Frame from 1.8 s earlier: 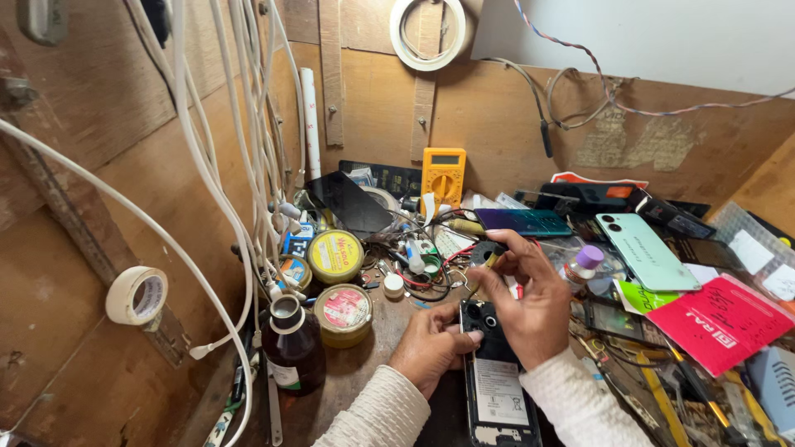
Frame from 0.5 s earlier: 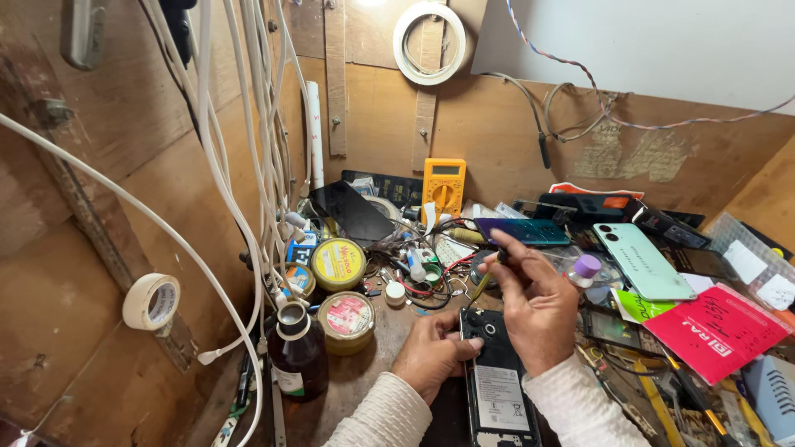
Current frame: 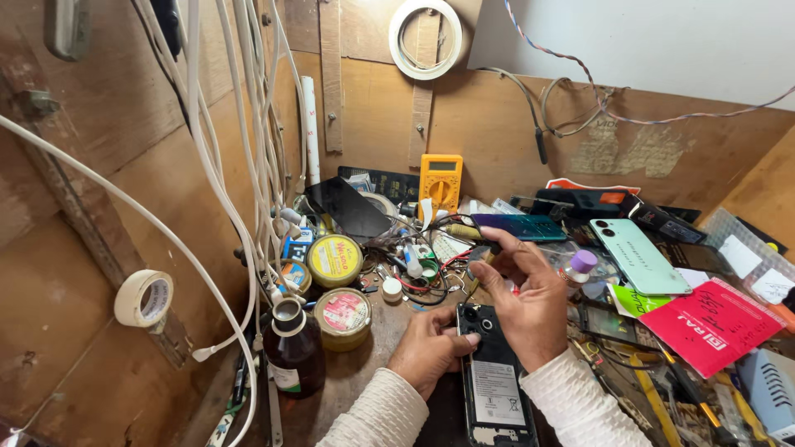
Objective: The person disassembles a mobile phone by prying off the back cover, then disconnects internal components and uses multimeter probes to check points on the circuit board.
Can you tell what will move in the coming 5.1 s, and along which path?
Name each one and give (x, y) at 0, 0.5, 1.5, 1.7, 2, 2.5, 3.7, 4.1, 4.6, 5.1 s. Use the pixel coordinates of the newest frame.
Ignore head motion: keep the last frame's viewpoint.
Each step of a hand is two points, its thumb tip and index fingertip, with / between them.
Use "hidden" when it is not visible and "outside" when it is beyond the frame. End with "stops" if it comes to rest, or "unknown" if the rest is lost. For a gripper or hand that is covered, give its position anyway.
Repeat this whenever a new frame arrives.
yellow screwdriver with black cap: (479, 276) (481, 276) (483, 280) (488, 278) (489, 279) (491, 280) (486, 277) (483, 278) (510, 269) (485, 293)
right hand: (474, 268)/(485, 233) (485, 263)/(486, 232) (482, 259)/(489, 232) (490, 265)/(498, 228) (491, 266)/(494, 230) (482, 273)/(493, 233) (475, 267)/(489, 231) (480, 261)/(488, 228) (517, 256)/(524, 224) (473, 305)/(479, 298)

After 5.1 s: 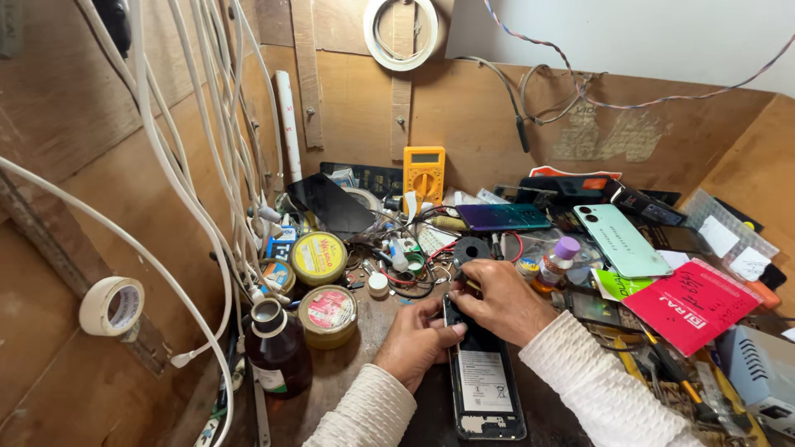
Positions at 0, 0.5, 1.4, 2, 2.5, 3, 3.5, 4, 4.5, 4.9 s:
black smartphone with exposed battery: (482, 369) (483, 370) (480, 373) (482, 371) (481, 365) (484, 352) (489, 337) (469, 319) (455, 325) (453, 322)
phone back frame cover: (479, 345) (480, 345) (478, 347) (480, 346) (478, 338) (479, 327) (484, 313) (472, 314) (466, 320) (464, 317)
yellow screwdriver with black cap: (470, 282) (454, 279) (463, 282) (533, 326) (542, 360) stops
left hand: (463, 329)/(465, 304) (462, 331)/(461, 299) (462, 335)/(462, 313) (462, 332)/(464, 315) (459, 326)/(459, 307) (458, 315)/(457, 294) (447, 292)/(466, 275) (458, 296)/(459, 287) (439, 287)/(443, 272) (438, 288)/(439, 274)
right hand: (458, 295)/(464, 288) (457, 292)/(460, 283) (450, 292)/(462, 289) (520, 326)/(531, 325) (527, 329)/(536, 307) (522, 375)/(516, 355) (533, 367)/(518, 346) (503, 368)/(486, 355) (501, 379)/(493, 351) (498, 376)/(494, 355)

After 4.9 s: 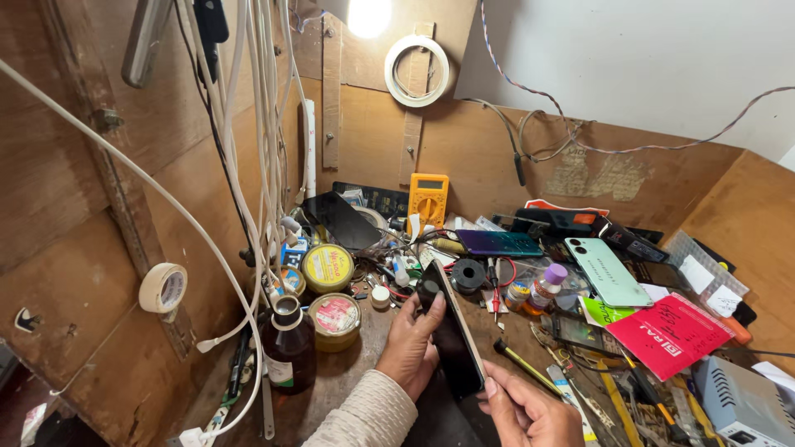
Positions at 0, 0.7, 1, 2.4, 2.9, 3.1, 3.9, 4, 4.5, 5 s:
black smartphone with exposed battery: (451, 332) (479, 336) (474, 337) (506, 329) (479, 346) (471, 343) stops
phone back frame cover: (461, 328) (474, 339) hidden hidden (490, 343) stops
left hand: (439, 299)/(440, 288) (475, 324)/(447, 273) (464, 315)/(447, 277) (461, 302)/(480, 318) (476, 302)/(454, 295) (478, 301)/(449, 281) (484, 311)/(455, 280) (485, 311)/(457, 279) (487, 314)/(457, 277) (492, 317)/(461, 271)
right hand: (489, 381)/(486, 364) (526, 382)/(507, 366) (524, 374)/(510, 362) (532, 345)/(542, 339) (490, 406)/(511, 379) (516, 402)/(511, 378) (500, 413)/(499, 386) (499, 413)/(499, 387) (495, 412)/(496, 395) (495, 398)/(498, 383)

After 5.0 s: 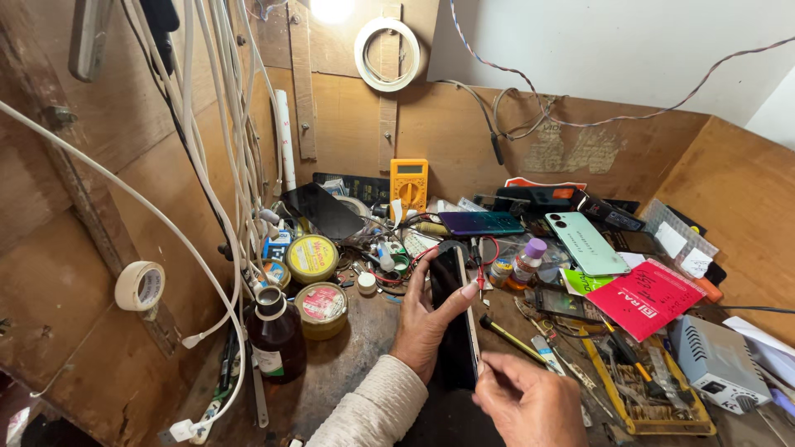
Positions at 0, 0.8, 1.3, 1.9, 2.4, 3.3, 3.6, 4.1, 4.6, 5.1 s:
black smartphone with exposed battery: (453, 318) (453, 318) (454, 316) (454, 320) (456, 324) (468, 296) (469, 300) (500, 321) (512, 325) (509, 310)
left hand: (471, 290)/(440, 248) (469, 288)/(441, 249) (460, 278)/(439, 251) (450, 276)/(439, 254) (477, 289)/(440, 250) (502, 323)/(471, 260) (499, 330)/(475, 259) (519, 357)/(487, 238) (522, 366)/(500, 252) (490, 361)/(464, 289)
right hand: (479, 369)/(482, 354) (474, 344)/(482, 330) (469, 314)/(475, 308) (461, 267)/(457, 247) (477, 248)/(471, 253) (510, 305)/(503, 277) (511, 306)/(500, 271) (513, 293)/(499, 272) (528, 288)/(508, 283) (561, 276)/(542, 264)

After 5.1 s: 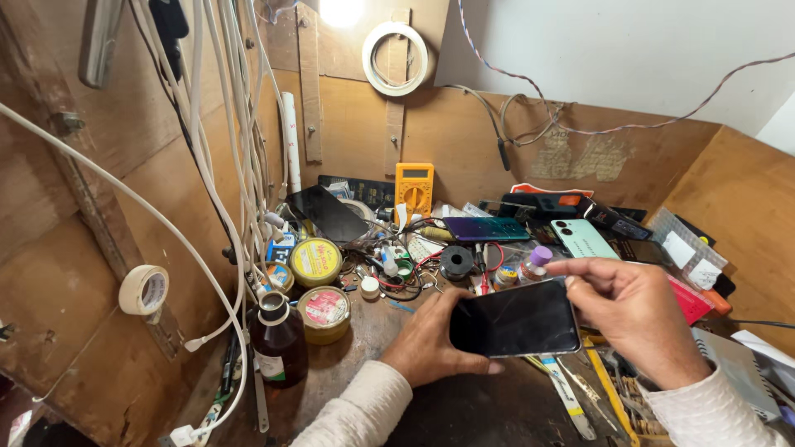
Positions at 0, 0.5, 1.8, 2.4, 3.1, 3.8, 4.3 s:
black smartphone with exposed battery: (514, 320) (486, 335) (463, 355) stops
left hand: (495, 372)/(469, 297) (443, 271)/(459, 282) (422, 274)/(440, 270) (426, 277)/(444, 273) (425, 274)/(442, 271) (420, 272)/(437, 283) (419, 271)/(435, 275)
right hand: (569, 287)/(549, 274) (543, 355)/(545, 327) (485, 389)/(486, 355) (481, 382)/(481, 351) (467, 349)/(469, 329) (450, 306)/(452, 293) (445, 298)/(449, 293)

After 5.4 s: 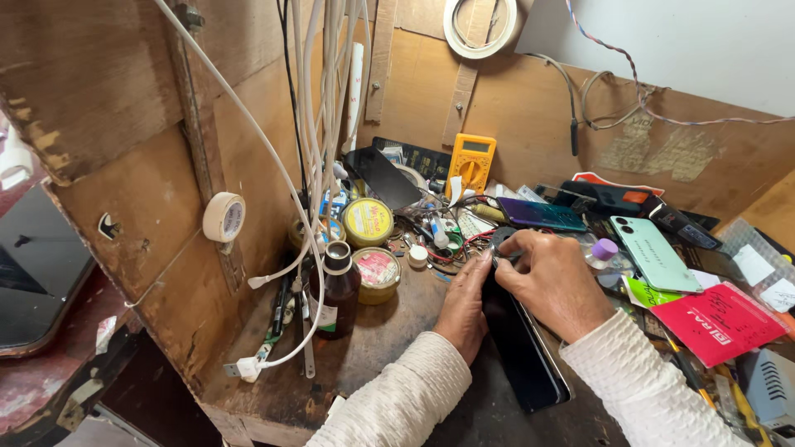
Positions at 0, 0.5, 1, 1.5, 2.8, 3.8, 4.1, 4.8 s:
black smartphone with exposed battery: (522, 341) (506, 340) (490, 350) (501, 344) (506, 349) (504, 351) (502, 351) (499, 346)
phone back frame cover: (539, 341) (516, 340) (490, 337) (502, 331) (509, 337) (557, 326) (581, 318) (538, 222)
left hand: (484, 257)/(500, 251) (469, 252)/(501, 265) (452, 254)/(501, 259) (462, 262)/(512, 270) (464, 264)/(518, 265) (463, 262)/(513, 266) (460, 262)/(510, 266) (457, 258)/(510, 272)
right hand: (500, 263)/(507, 251) (485, 258)/(489, 270) (468, 401)/(528, 344) (480, 386)/(536, 344) (496, 381)/(561, 339) (580, 361)/(557, 351) (630, 335)/(575, 332) (576, 222)/(525, 230)

